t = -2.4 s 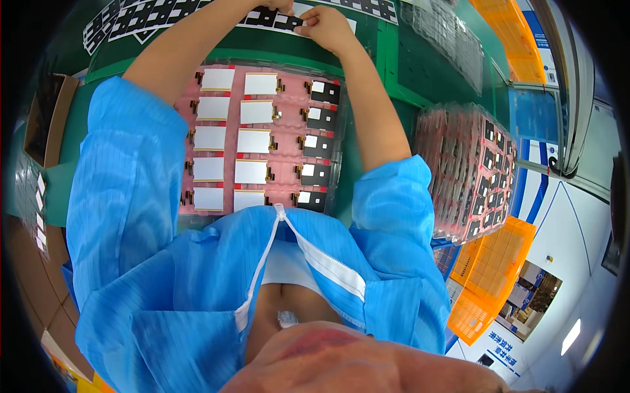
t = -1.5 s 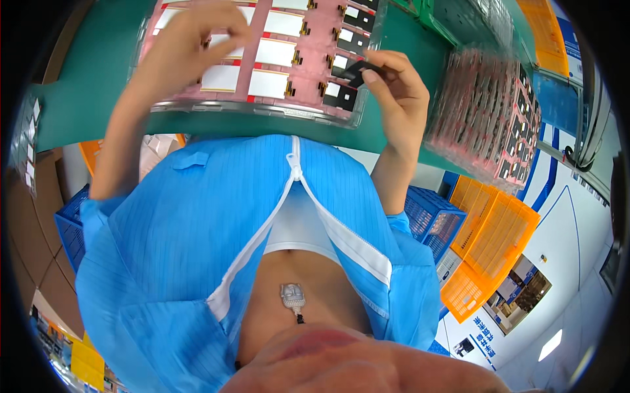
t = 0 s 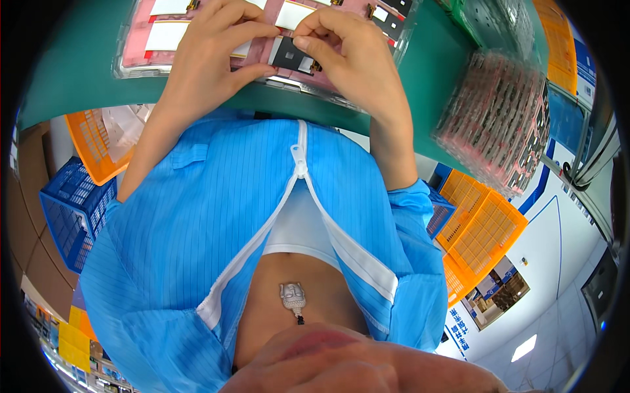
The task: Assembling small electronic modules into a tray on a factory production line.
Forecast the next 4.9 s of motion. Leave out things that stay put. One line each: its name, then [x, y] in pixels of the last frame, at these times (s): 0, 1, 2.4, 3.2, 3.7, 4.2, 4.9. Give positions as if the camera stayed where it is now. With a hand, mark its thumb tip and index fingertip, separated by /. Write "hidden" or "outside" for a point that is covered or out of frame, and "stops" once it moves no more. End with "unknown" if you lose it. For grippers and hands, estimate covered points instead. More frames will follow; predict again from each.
black film sticker with square hole: hidden hidden hidden outside outside [383, 21] [304, 18]
left hand: [259, 69]/[272, 32] [261, 70]/[273, 32] [263, 66]/[280, 26] outside unknown
right hand: [298, 40]/[302, 35] [292, 36]/[300, 31] [317, 23]/[331, 21] outside outside [395, 25]/outside [317, 7]/outside

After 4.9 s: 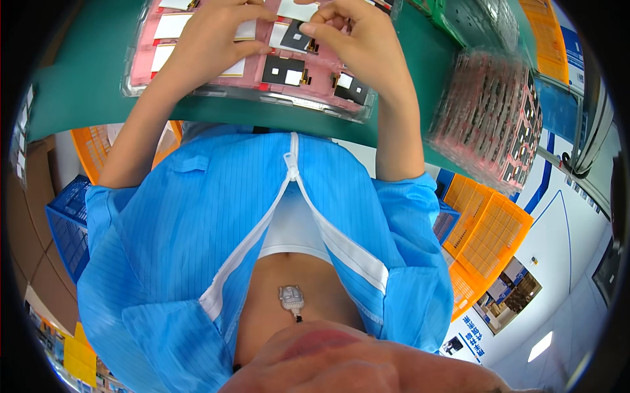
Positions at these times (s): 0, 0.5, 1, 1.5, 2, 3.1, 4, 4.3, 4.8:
black film sticker with square hole: [296, 37] [290, 39] [290, 41] [288, 37] [280, 41] [293, 37] stops
left hand: [271, 56]/[271, 23] [273, 60]/[271, 23] [273, 62]/[270, 25] [273, 56]/[276, 22] [272, 56]/[277, 28] outside outside outside outside
right hand: [305, 27]/[306, 12] [292, 29]/[296, 29] [290, 30]/[295, 28] [293, 26]/[299, 24] [289, 34]/[299, 28] outside outside outside outside

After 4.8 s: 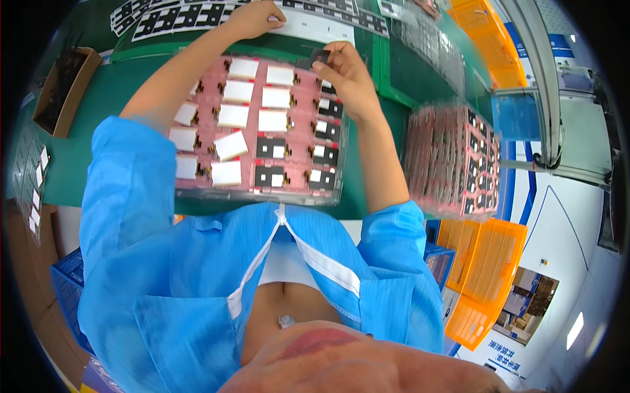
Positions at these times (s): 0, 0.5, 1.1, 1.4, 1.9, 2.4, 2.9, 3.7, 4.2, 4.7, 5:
black film sticker with square hole: [320, 57] [309, 114] [283, 115] [274, 117] [278, 117] [281, 117] [280, 119] [276, 119] [282, 119] stops
black film sticker with square hole: [286, 17] [286, 17] [286, 17] [286, 17] [286, 17] [286, 17] [286, 17] [286, 17] [286, 17] [282, 12] [266, 9]
left hand: [278, 24]/[278, 21] [255, 119]/[260, 103] [266, 134]/[269, 111] [259, 135]/[261, 108] [260, 133]/[264, 105] [255, 132]/[261, 106] [258, 132]/[263, 105] [260, 129]/[265, 107] [254, 58]/[259, 49] [265, 23]/[264, 8] [263, 27]/[261, 9]
right hand: [314, 66]/[322, 51] [316, 113]/[313, 72] [290, 107]/[292, 96] [281, 106]/[286, 104] [279, 106]/[283, 106] [279, 107]/[284, 106] [279, 108]/[283, 106] [283, 108]/[290, 105] [287, 33]/[288, 31] [274, 18]/[279, 12] [280, 13]/[283, 13]

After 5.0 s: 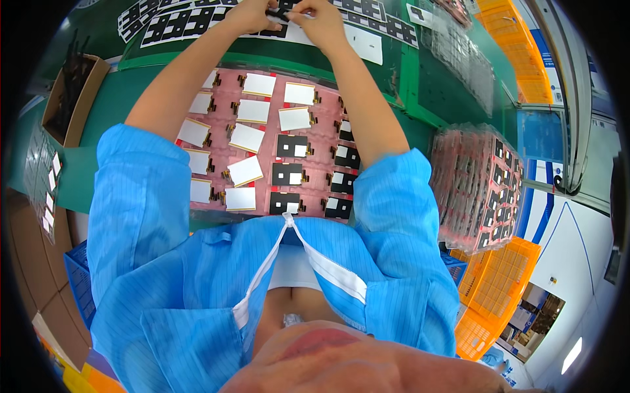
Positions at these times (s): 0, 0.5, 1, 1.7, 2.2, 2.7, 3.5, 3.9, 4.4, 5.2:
black film sticker with square hole: [279, 15] [354, 76] [333, 110] [302, 113] stops
left hand: [279, 30]/[276, 10] [280, 80]/[286, 64] [276, 108]/[282, 91] [276, 115]/[280, 90] [288, 121]/[294, 97] [291, 129]/[298, 103] [271, 123]/[279, 98] [271, 124]/[279, 100] [274, 124]/[280, 100] [282, 119]/[286, 99]
right hand: [297, 16]/[300, 16] [355, 79]/[354, 58] [344, 102]/[344, 80] [308, 101]/[311, 95] [298, 101]/[302, 96] [297, 100]/[301, 97] [298, 102]/[303, 98] [296, 102]/[301, 98] [297, 105]/[303, 101] [305, 100]/[318, 99]

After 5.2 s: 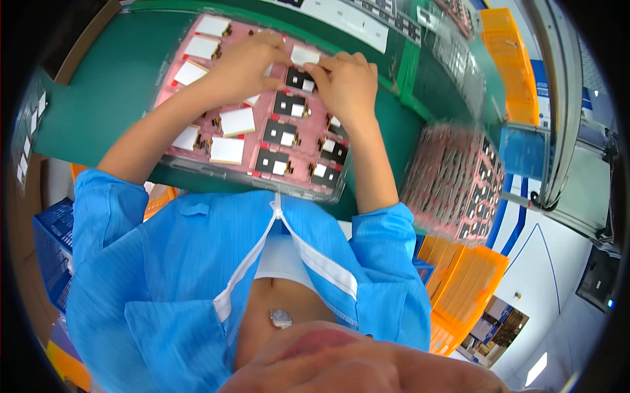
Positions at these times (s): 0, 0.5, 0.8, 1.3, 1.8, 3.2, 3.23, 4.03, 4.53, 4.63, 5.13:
black film sticker with square hole: hidden [297, 2] [298, 3] [305, 2] [355, 47] [307, 54] stops
left hand: [278, 83]/[286, 64] outside outside outside [281, 48]/[286, 41] [284, 64]/[290, 42] stops
right hand: [304, 67]/[317, 70] [294, 4]/outside [295, 9]/[306, 6] [300, 7]/[308, 5] [359, 57]/[359, 26] [309, 42]/[313, 43] [308, 42]/[311, 43] [305, 45]/[310, 45] stops

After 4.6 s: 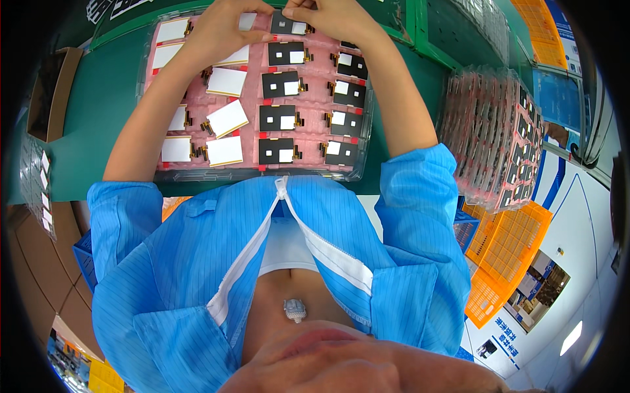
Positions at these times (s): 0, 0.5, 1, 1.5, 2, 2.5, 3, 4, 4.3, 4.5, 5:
left hand: [264, 41]/[264, 17] [263, 41]/[263, 17] [265, 40]/[266, 15] [265, 32]/[280, 8] [232, 115]/[233, 98] [228, 168]/[222, 145] [229, 166]/[225, 144] [220, 108]/[225, 84] [183, 22]/[190, 9] outside outside
right hand: [284, 15]/[291, 13] [283, 16]/[290, 13] [285, 19]/[294, 14] [287, 16]/[302, 10] [286, 4]/[282, 0] [245, 124]/[230, 107] [237, 82]/[230, 66] [243, 35]/[244, 19] [250, 15]/[248, 2] outside outside

